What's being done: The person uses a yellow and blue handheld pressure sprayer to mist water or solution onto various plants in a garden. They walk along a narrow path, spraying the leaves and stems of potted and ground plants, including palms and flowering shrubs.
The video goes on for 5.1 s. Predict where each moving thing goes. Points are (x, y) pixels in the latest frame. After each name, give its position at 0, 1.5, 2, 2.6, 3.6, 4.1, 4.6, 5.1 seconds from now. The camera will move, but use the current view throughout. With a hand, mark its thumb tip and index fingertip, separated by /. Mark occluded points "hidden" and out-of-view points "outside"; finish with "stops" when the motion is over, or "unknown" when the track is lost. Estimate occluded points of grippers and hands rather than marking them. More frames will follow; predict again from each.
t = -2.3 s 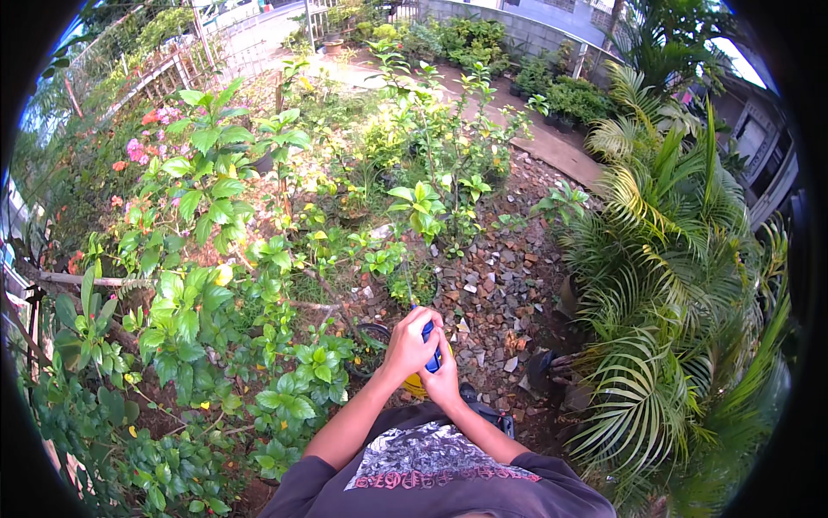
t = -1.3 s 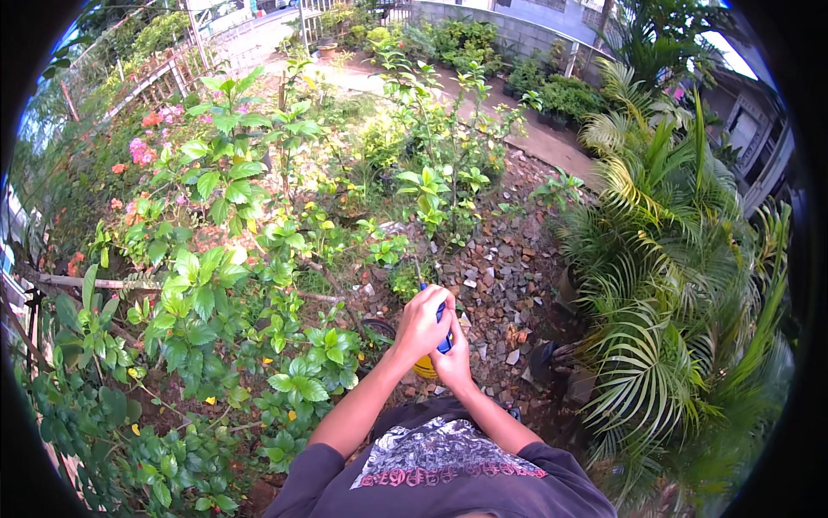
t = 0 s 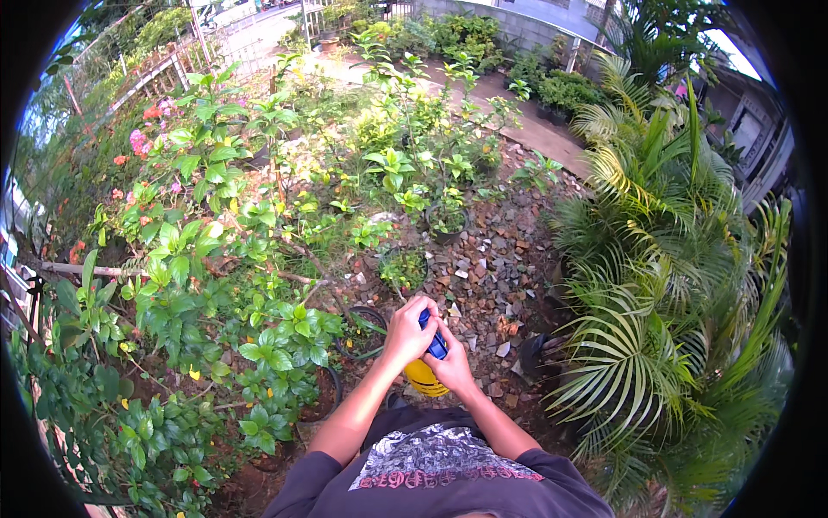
yellow and blue pressure sprayer: (428, 361) (491, 403) (483, 394) (461, 384) (461, 355) (474, 347) (475, 350) (486, 359)
left hand: (433, 318)/(431, 311) (487, 367)/(483, 340) (481, 358)/(479, 332) (457, 339)/(458, 321) (502, 313)/(487, 319) (502, 307)/(494, 309) (499, 310)/(494, 311) (520, 333)/(513, 333)
right hand: (421, 353)/(435, 314) (477, 385)/(484, 360) (470, 378)/(477, 353) (452, 368)/(461, 346) (467, 345)/(480, 332) (476, 328)/(488, 319) unknown

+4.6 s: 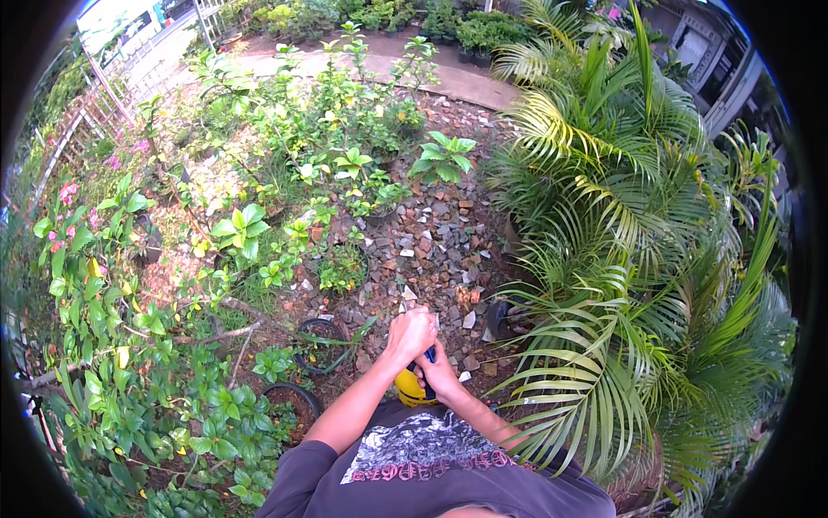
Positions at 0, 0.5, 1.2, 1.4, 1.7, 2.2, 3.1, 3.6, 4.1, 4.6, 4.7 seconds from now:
yellow and blue pressure sprayer: (415, 378) (425, 393) (442, 374) (445, 374) (445, 365) (434, 347) (426, 349) (430, 383) (425, 372) (434, 389) (430, 377)
left hand: (433, 328)/(427, 330) (457, 361)/(449, 361) (479, 355)/(465, 355) (489, 341)/(471, 346) (502, 323)/(481, 329) (492, 340)/(474, 336) (480, 330)/(468, 333) (482, 329)/(470, 333) (470, 353)/(461, 354) (482, 334)/(465, 340) (483, 335)/(466, 340)

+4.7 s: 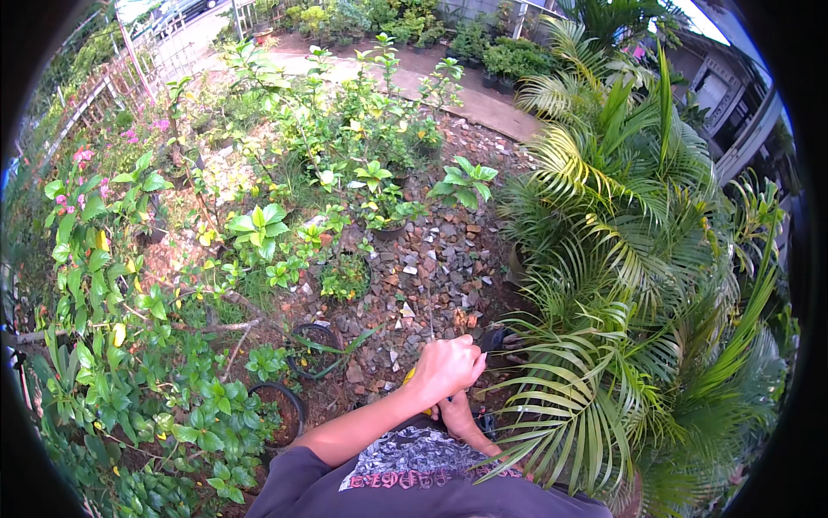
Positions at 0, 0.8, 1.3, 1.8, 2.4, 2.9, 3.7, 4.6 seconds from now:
yellow and blue pressure sprayer: (424, 395) (417, 401) (415, 410) (419, 414) (422, 395) (423, 390) (445, 346) (469, 309)
left hand: (482, 359)/(465, 363) (470, 352)/(456, 357) (473, 359)/(452, 360) (465, 377)/(448, 374) (450, 355)/(447, 342) (449, 350)/(448, 334) (474, 315)/(478, 302) (497, 272)/(499, 265)
right hand: (430, 388)/(431, 386) (418, 389)/(431, 371) (419, 395)/(429, 380) (422, 395)/(425, 392) (424, 363)/(430, 356) (424, 357)/(430, 350) (449, 324)/(453, 313) (467, 289)/(476, 276)

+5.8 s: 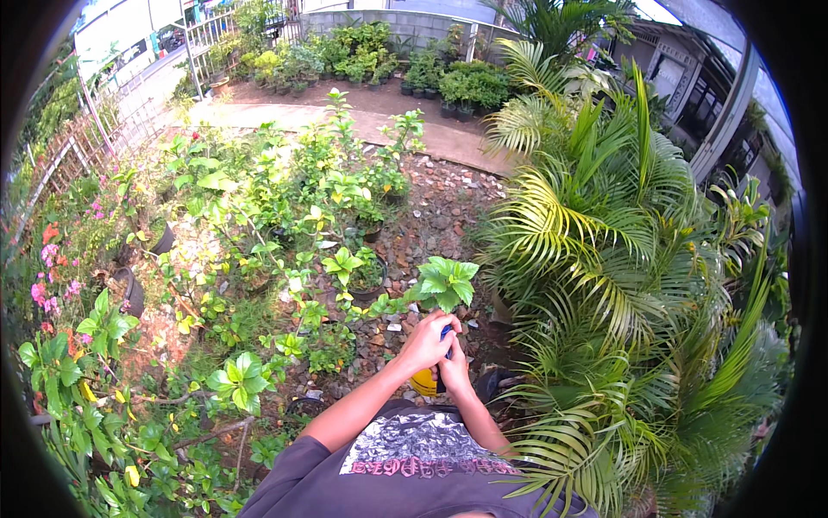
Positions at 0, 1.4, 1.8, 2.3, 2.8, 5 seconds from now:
yellow and blue pressure sprayer: (428, 376) (432, 379) (431, 386) (429, 391) (427, 398) outside
left hand: (453, 335)/(455, 329) (456, 344)/(459, 338) (453, 347)/(455, 342) (447, 353)/(449, 346) (441, 363)/(442, 355) outside/(377, 508)
right hand: (433, 346)/(441, 332) (437, 352)/(448, 332) (436, 357)/(442, 342) (431, 363)/(436, 349) (426, 377)/(430, 360) outside

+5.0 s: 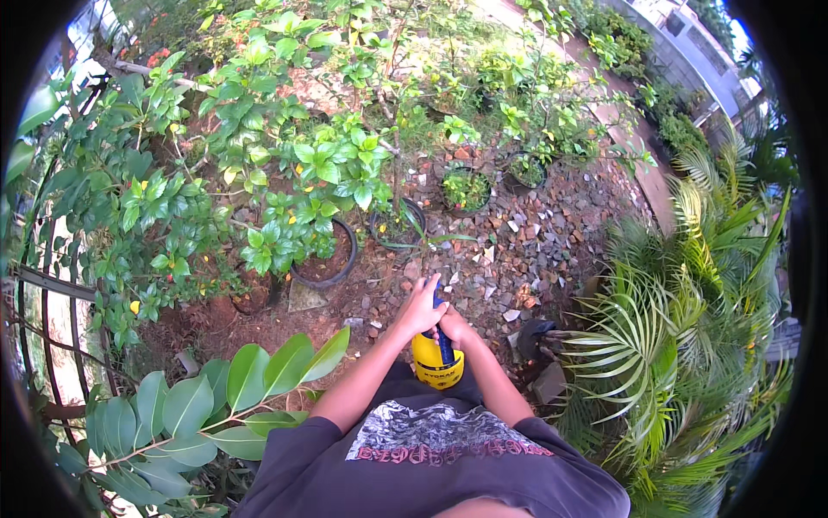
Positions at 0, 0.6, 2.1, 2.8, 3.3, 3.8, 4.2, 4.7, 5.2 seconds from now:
yellow and blue pressure sprayer: (439, 354) (418, 335) (387, 457) (372, 486) (355, 491) (351, 494) (359, 494) (368, 494) (388, 481)
left hand: (446, 306)/(436, 278) (392, 296)/(380, 293) (375, 462)/(384, 466) (330, 491)/(335, 492) (300, 507)/(309, 511) (301, 504)/(310, 507) (296, 507)/(304, 507) (319, 504)/(328, 508) (342, 483)/(349, 485)
right hand: (430, 313)/(426, 314) (391, 321)/(390, 311) (400, 456)/(390, 455) (364, 480)/(372, 478) (346, 477)/(331, 471) (341, 482)/(333, 479) (344, 482)/(338, 478) (352, 489)/(344, 482) (367, 480)/(365, 478)

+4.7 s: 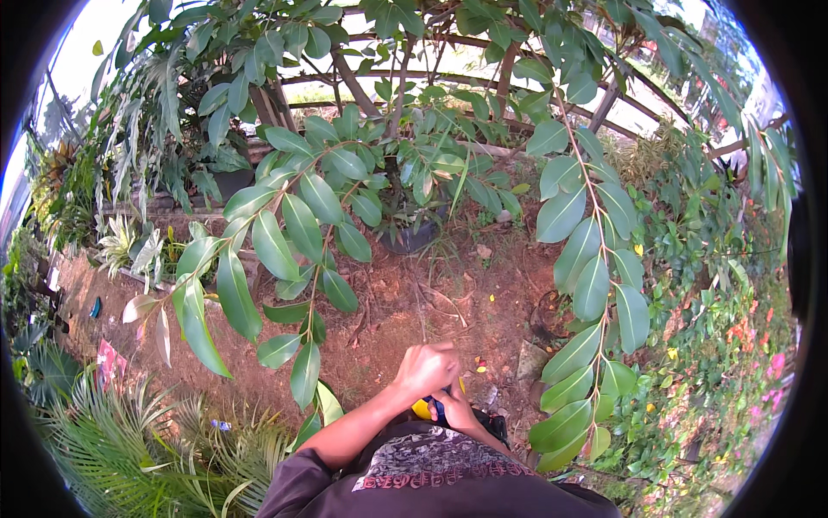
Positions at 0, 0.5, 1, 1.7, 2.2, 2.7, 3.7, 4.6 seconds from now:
yellow and blue pressure sprayer: (431, 407) (423, 423) (410, 428) (440, 434) (446, 437) (410, 386) (431, 385) (468, 410)
left hand: (455, 362)/(443, 366) (452, 387)/(441, 388) (436, 391)/(429, 392) (470, 390)/(452, 393) (471, 398)/(463, 397) (439, 346)/(429, 345) (453, 355)/(442, 354) (488, 389)/(478, 384)
right hand: (433, 387)/(436, 378) (428, 400)/(427, 397) (404, 427)/(433, 396) (431, 429)/(457, 392) (440, 435)/(464, 398) (403, 378)/(427, 369) (419, 390)/(419, 390) (452, 419)/(454, 420)

